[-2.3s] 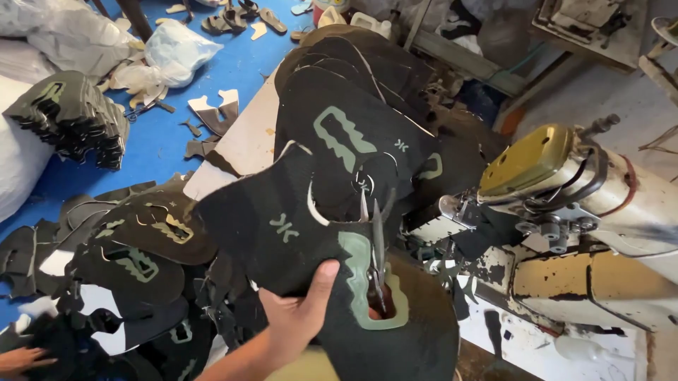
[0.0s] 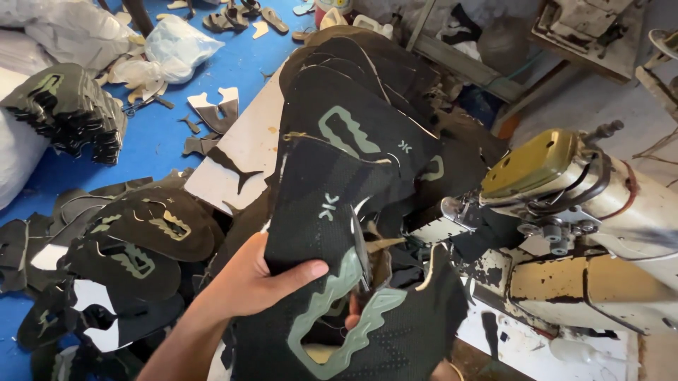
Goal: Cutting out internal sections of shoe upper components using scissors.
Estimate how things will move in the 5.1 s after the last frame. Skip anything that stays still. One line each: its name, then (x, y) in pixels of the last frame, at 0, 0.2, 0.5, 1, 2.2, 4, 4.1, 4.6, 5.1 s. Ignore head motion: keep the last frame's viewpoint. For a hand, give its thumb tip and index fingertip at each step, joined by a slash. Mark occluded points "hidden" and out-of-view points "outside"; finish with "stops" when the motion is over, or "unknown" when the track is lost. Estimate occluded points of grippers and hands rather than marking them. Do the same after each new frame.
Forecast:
metal scissors: hidden hidden (332, 233) (352, 288) (383, 285) hidden (372, 252) (379, 263) (366, 274)
black shoe upper with green trim: (344, 302) (344, 297) (298, 284) (144, 277) stops
black shoe upper with green trim: (350, 132) (350, 132) (350, 132) (350, 132) (320, 150) (331, 182) (339, 186) (355, 205) (354, 211)
left hand: (321, 271)/(324, 264) (318, 267)/(324, 252) (252, 270)/(252, 252) (129, 251)/(74, 258) (301, 196)/(297, 172) (323, 230)/(323, 211) (326, 231)/(328, 214) (335, 246)/(336, 234) (306, 215)/(309, 195)

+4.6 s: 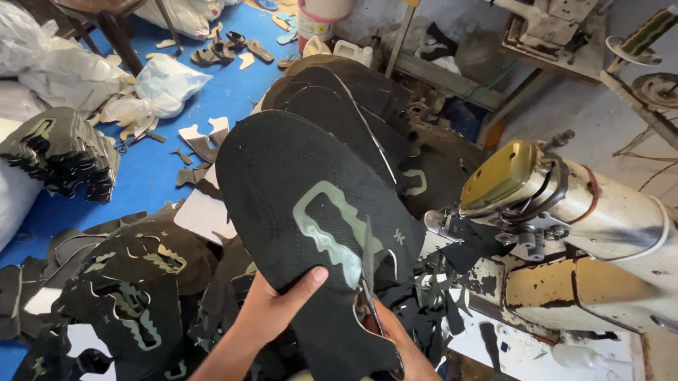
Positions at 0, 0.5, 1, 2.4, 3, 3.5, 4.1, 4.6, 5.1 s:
metal scissors: (368, 286) (354, 299) (358, 301) (367, 294) (357, 310) (363, 309) (368, 304) (368, 304) (361, 301)
black shoe upper with green trim: (334, 233) (333, 239) (340, 257) (344, 261) (334, 275) (347, 287) (346, 278) (351, 289) (338, 277)
left hand: (319, 274)/(320, 261) (288, 245)/(292, 225) (303, 260)/(305, 230) (323, 280)/(321, 249) (304, 265)/(308, 231) (326, 286)/(331, 244) (320, 276)/(322, 242) (324, 275)/(324, 249) (302, 258)/(296, 228)
right hand: (366, 319)/(348, 287) (351, 342)/(355, 346) (353, 345)/(348, 342) (353, 342)/(347, 340) (351, 352)/(357, 357) (356, 352)/(338, 320) (366, 350)/(351, 336) (358, 345)/(345, 295) (363, 350)/(341, 307)

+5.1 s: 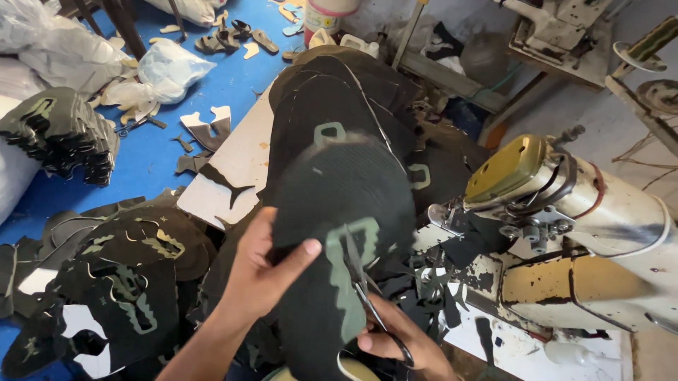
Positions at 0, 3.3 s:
black shoe upper with green trim: (344, 262) (375, 243)
left hand: (309, 243)/(304, 214) (341, 300)/(346, 269)

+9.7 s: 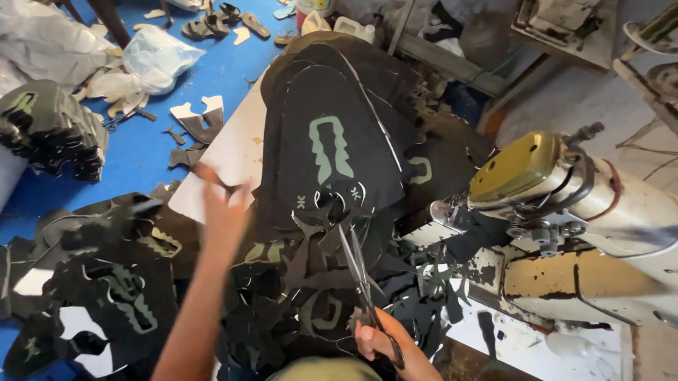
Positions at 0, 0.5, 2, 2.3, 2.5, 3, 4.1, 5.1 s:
metal scissors: (363, 294) (376, 294) hidden (358, 269) (364, 278) (365, 288) (363, 297) (356, 303)
black shoe upper with green trim: (329, 148) (334, 143) (311, 209) (309, 208) (324, 219) (324, 224) (339, 238) (334, 261)
left hand: (237, 183)/(197, 171) (312, 184)/(299, 163) (327, 273)/(324, 254) (307, 254)/(303, 235) (319, 266)/(316, 246) (318, 271)/(317, 255) (313, 267)/(312, 247) (307, 267)/(305, 233)

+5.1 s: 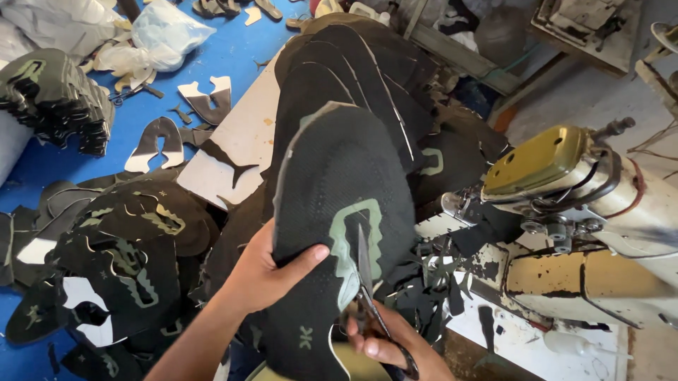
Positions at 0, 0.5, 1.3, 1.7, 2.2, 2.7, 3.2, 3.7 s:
metal scissors: (366, 293) (364, 294) (374, 277) (369, 289) (369, 293) (369, 283) stops
black shoe upper with green trim: (350, 249) (350, 257) (360, 249) (352, 254) (357, 273) (353, 263) (353, 257) (360, 270)
left hand: (320, 254)/(320, 220) (320, 254)/(321, 220) (331, 259)/(327, 229) (324, 255)/(325, 228) (337, 266)/(340, 233) (332, 258)/(332, 222) (327, 247)/(329, 234) (341, 256)/(343, 216)
right hand: (365, 340)/(352, 331) (359, 339)/(357, 330) (364, 328)/(344, 312) (361, 331)/(358, 330) (361, 339)/(350, 301) (361, 324)/(341, 292) (366, 324)/(358, 315) (380, 337)/(365, 273)

